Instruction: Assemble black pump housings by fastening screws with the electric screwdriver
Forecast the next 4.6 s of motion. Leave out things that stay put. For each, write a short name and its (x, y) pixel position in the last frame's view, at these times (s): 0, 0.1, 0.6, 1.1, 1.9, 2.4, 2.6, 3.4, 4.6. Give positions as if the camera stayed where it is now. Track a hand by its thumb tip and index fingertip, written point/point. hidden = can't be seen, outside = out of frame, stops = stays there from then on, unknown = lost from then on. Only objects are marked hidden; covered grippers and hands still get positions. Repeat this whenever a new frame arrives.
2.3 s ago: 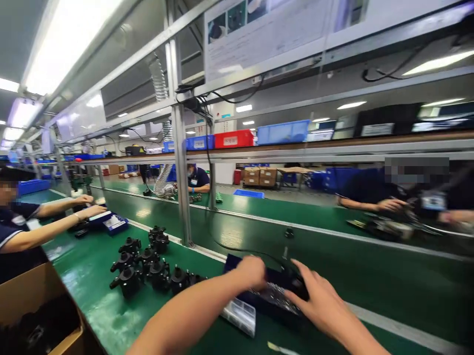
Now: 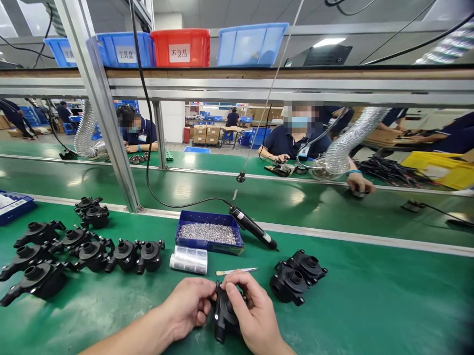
black pump housing: (228, 310) (228, 309) (223, 307) (213, 268) (213, 264) (217, 267) (217, 267) (220, 270) (218, 293)
left hand: (221, 288)/(214, 295) (223, 287)/(214, 296) (237, 298)/(220, 288) (209, 264)/(206, 254) (203, 262)/(206, 251) (199, 259)/(209, 257) (203, 262)/(208, 255) (202, 257)/(216, 259) (225, 279)/(215, 278)
right hand: (230, 284)/(226, 288) (229, 283)/(227, 287) (234, 273)/(231, 275) (225, 276)/(222, 283) (222, 285)/(216, 276) (223, 284)/(219, 281) (223, 286)/(220, 289) (226, 285)/(220, 284) (234, 222)/(238, 215)

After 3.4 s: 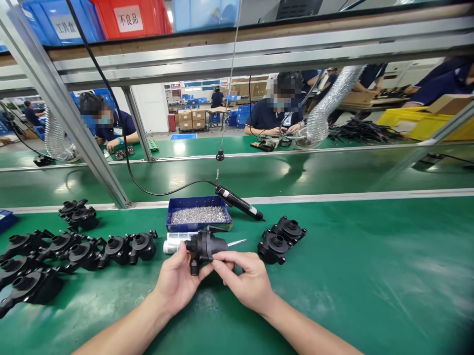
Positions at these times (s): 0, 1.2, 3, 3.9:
black pump housing: (205, 248) (206, 268) hidden (218, 283)
black electric screwdriver: (239, 203) (232, 197) (221, 242) (216, 228)
left hand: (190, 239)/(203, 239) (212, 255)/(206, 256) unknown
right hand: (214, 260)/(209, 260) (219, 202)/(223, 194) (195, 232)/(209, 229) (189, 232)/(201, 220)

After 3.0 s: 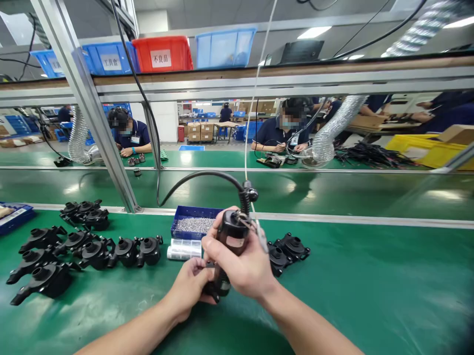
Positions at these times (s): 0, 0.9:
black electric screwdriver: (230, 247) (222, 232)
right hand: (207, 236)/(219, 234) (200, 236)/(211, 226)

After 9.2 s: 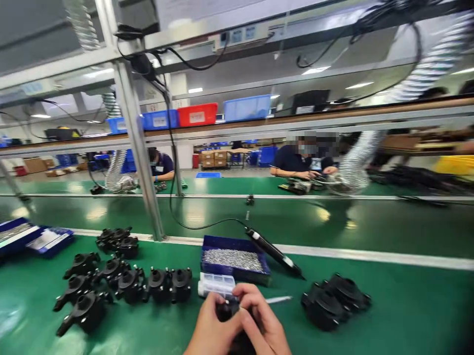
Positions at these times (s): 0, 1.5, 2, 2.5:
black electric screwdriver: (274, 252) hidden hidden (265, 248)

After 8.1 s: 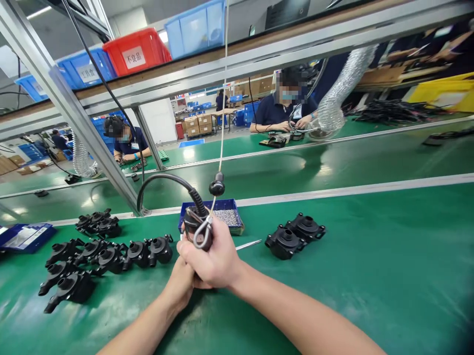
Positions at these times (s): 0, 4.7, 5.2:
black pump housing: (200, 280) (320, 259) (320, 259)
black pump housing: (161, 249) (212, 287) (211, 286)
black electric screwdriver: (198, 231) (239, 205) (239, 205)
left hand: (207, 249)/(208, 247) (218, 272)/(214, 278) (217, 265)/(214, 274)

